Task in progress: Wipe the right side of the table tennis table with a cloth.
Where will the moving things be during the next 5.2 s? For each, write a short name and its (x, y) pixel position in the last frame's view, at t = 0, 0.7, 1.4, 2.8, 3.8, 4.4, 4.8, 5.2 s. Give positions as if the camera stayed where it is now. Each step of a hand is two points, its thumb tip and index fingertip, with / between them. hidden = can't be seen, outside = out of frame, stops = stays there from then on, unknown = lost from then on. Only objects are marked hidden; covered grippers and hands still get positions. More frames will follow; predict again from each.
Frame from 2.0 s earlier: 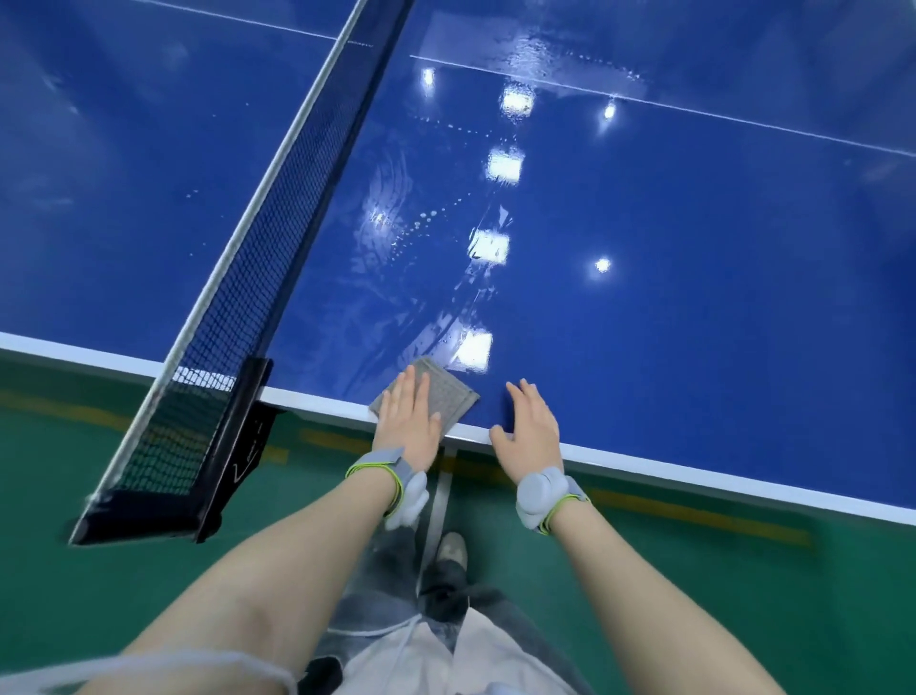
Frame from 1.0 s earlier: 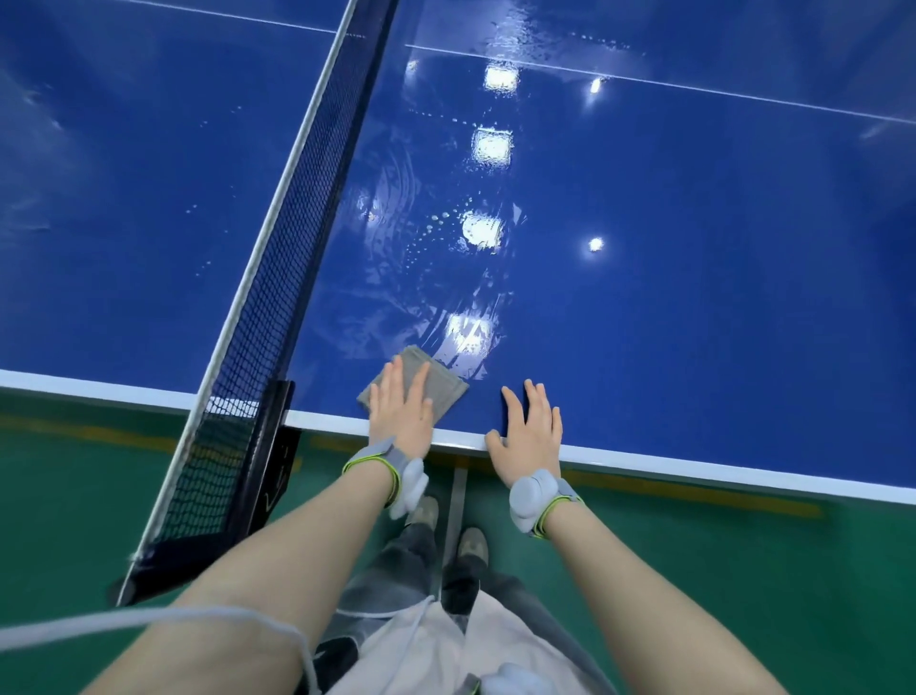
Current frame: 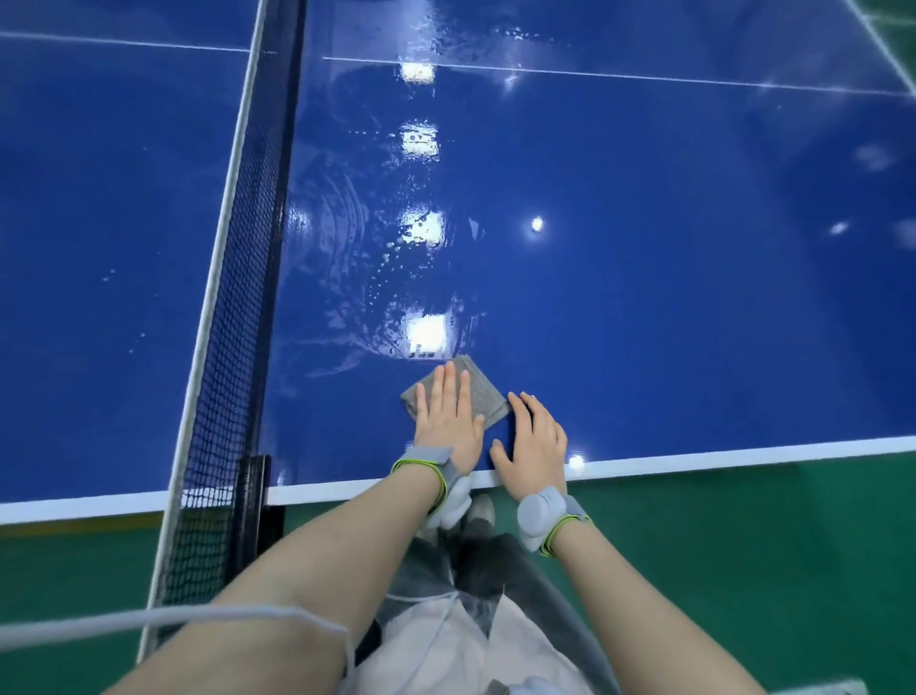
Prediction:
folded gray cloth: (455, 398) (326, 374) (432, 355) (356, 293) (316, 275) (428, 249) (417, 239) (344, 218)
left hand: (475, 405)/(454, 364) (355, 369)/(316, 342) (459, 354)/(430, 318) (382, 290)/(348, 264) (337, 272)/(302, 250) (458, 248)/(429, 226) (443, 238)/(413, 220) (369, 213)/(335, 193)
right hand: (496, 440)/(512, 397) (503, 399)/(512, 356) (520, 372)/(526, 331) (506, 332)/(517, 316) (511, 319)/(520, 301) (505, 281)/(509, 269) (502, 261)/(505, 252) (501, 251)/(504, 243)

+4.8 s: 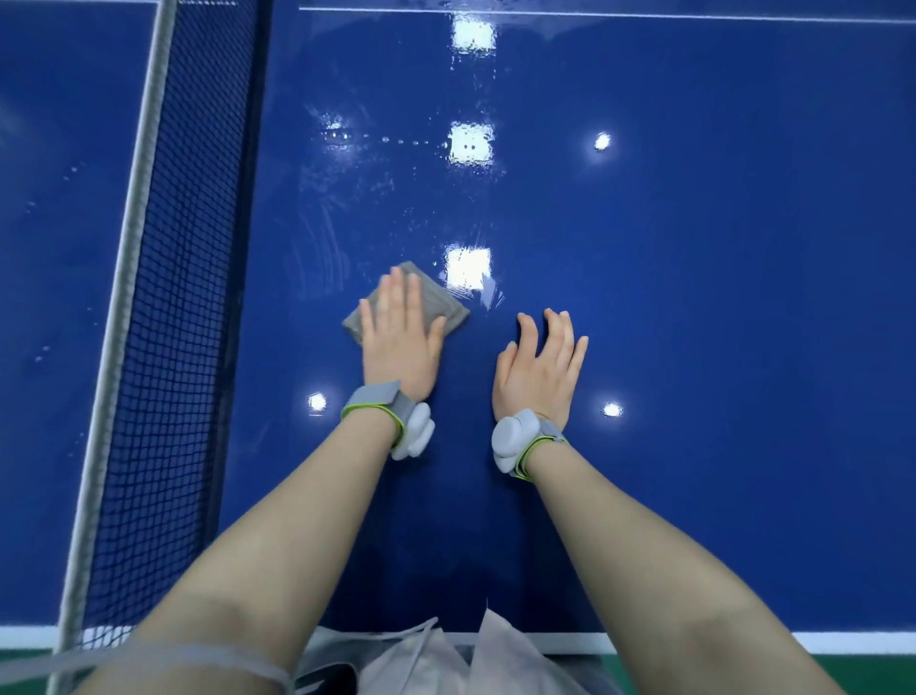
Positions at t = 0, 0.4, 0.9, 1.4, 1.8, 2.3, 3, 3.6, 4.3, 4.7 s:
folded gray cloth: (406, 311) (315, 277) (460, 282) (323, 230) (468, 241) (327, 194) (357, 178) (410, 162) (307, 132) (398, 132)
left hand: (439, 316)/(405, 277) (346, 270)/(302, 241) (491, 291)/(467, 245) (354, 223)/(312, 194) (501, 253)/(480, 206) (358, 194)/(323, 160) (386, 180)/(355, 141) (440, 168)/(414, 125) (337, 127)/(296, 94) (424, 143)/(413, 112)
right hand: (519, 345)/(527, 323) (519, 330)/(527, 309) (517, 314)/(530, 293) (514, 303)/(527, 284) (510, 289)/(524, 268) (505, 283)/(517, 262) (497, 262)/(511, 241) (493, 246)/(507, 227) (494, 231)/(508, 214) (493, 223)/(506, 204)

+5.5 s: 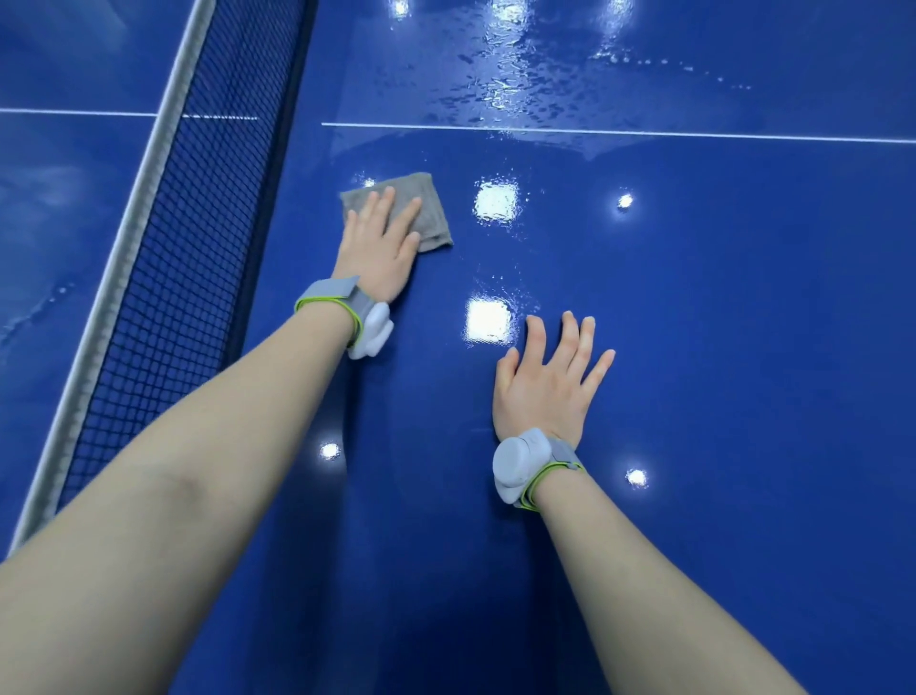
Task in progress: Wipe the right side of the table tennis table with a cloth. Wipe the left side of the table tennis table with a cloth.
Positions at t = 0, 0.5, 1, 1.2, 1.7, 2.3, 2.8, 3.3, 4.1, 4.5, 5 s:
folded gray cloth: (398, 215) (425, 176) (391, 169) (496, 181) (491, 178) (484, 296) (501, 523) (464, 658) outside outside outside
left hand: (410, 229)/(411, 193) (450, 191)/(441, 155) (426, 181)/(408, 151) (524, 201)/(517, 163) (520, 204)/(512, 164) (502, 323)/(506, 282) (514, 569)/(536, 504) (439, 690)/(488, 632) outside outside outside
right hand: (520, 351)/(537, 326) (520, 343)/(536, 315) (519, 339)/(534, 317) (520, 339)/(535, 314) (521, 336)/(533, 313) (544, 328)/(567, 290) (523, 493)/(514, 442) (493, 664)/(462, 550) outside outside unknown

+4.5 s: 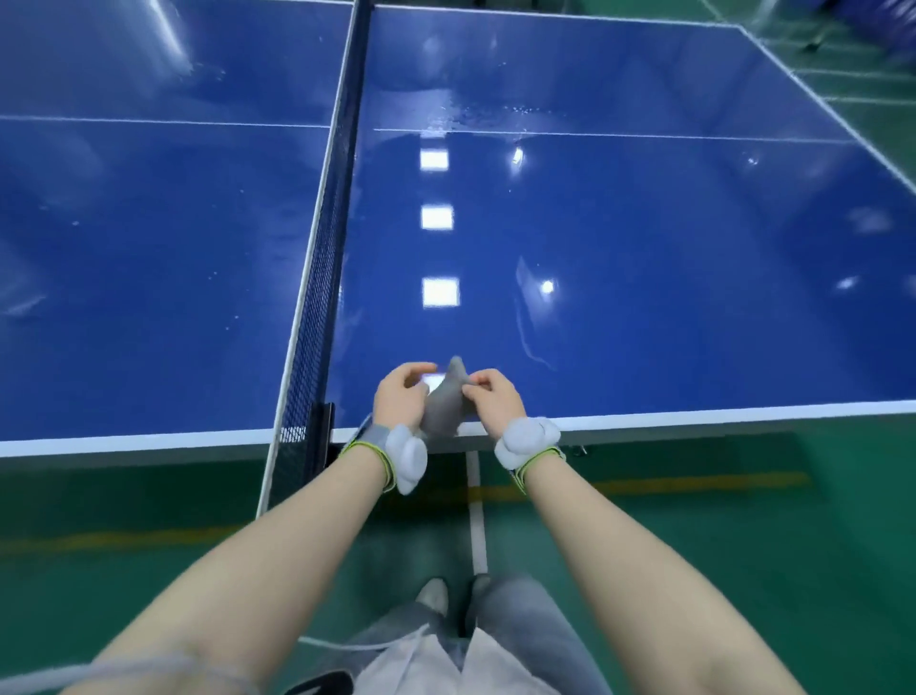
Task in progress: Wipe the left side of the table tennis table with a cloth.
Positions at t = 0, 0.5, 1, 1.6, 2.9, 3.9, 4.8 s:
folded gray cloth: (445, 400) (418, 403) (119, 460) outside (149, 345) (247, 391) (270, 387)
left hand: (421, 387)/(437, 367) (396, 381)/(411, 384) (98, 469)/(148, 455) outside (129, 321)/(143, 329) (170, 353)/(184, 344) (169, 345)/(174, 343)
right hand: (469, 387)/(466, 385) (458, 376)/(459, 358) (17, 523)/(115, 419) outside (177, 339)/(168, 341) (218, 376)/(267, 357) (236, 375)/(280, 369)

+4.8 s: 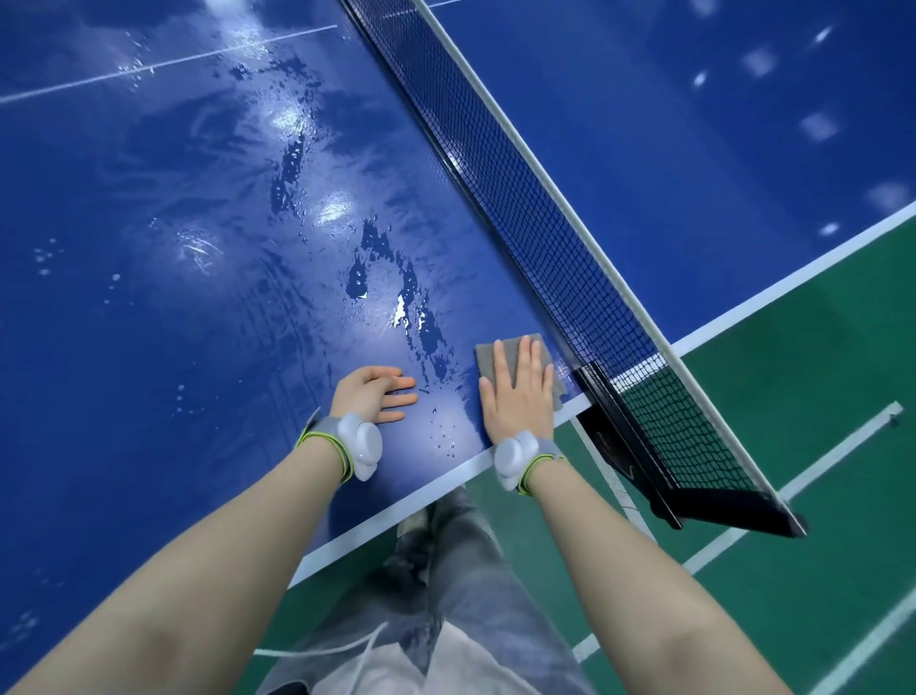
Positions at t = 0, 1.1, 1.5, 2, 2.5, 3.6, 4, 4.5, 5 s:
folded gray cloth: (518, 375) (496, 318) (443, 312) (468, 274) (475, 243) (420, 210) (392, 199) (405, 170) (413, 145)
left hand: (393, 380)/(401, 375) (353, 349)/(357, 322) (336, 315)/(296, 290) (312, 271)/(276, 259) (311, 254)/(273, 238) (305, 234)/(283, 224) (296, 229)/(273, 210) (293, 216)/(269, 195) (293, 203)/(267, 181)
right hand: (485, 378)/(500, 354) (466, 326)/(465, 303) (412, 323)/(415, 305) (436, 277)/(439, 254) (446, 241)/(452, 218) (394, 218)/(400, 211) (366, 209)/(367, 183) (379, 175)/(378, 144) (386, 148)/(392, 119)

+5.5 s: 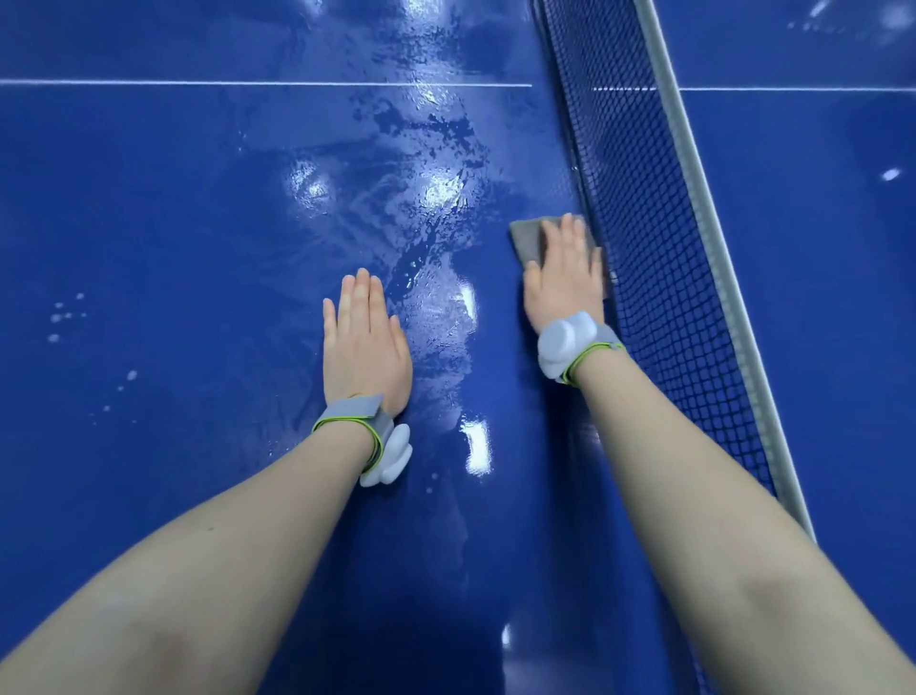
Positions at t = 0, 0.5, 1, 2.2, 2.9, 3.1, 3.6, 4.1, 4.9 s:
folded gray cloth: (558, 261) (527, 239) (449, 225) (425, 350) (398, 450) (449, 478) (391, 544) (411, 614) outside
left hand: (386, 315)/(366, 274) (388, 295)/(368, 254) (389, 286)/(368, 244) (335, 423)/(329, 376) (287, 518)/(293, 468) (277, 545)/(285, 485) (253, 608)/(264, 522) (229, 688)/(242, 580) (239, 669)/(235, 602)
right hand: (535, 262)/(550, 219) (497, 249)/(507, 204) (418, 237)/(418, 193) (390, 364)/(389, 314) (361, 477)/(368, 435) (407, 498)/(415, 433) (347, 585)/(361, 535) (355, 631)/(384, 554) outside/(357, 664)

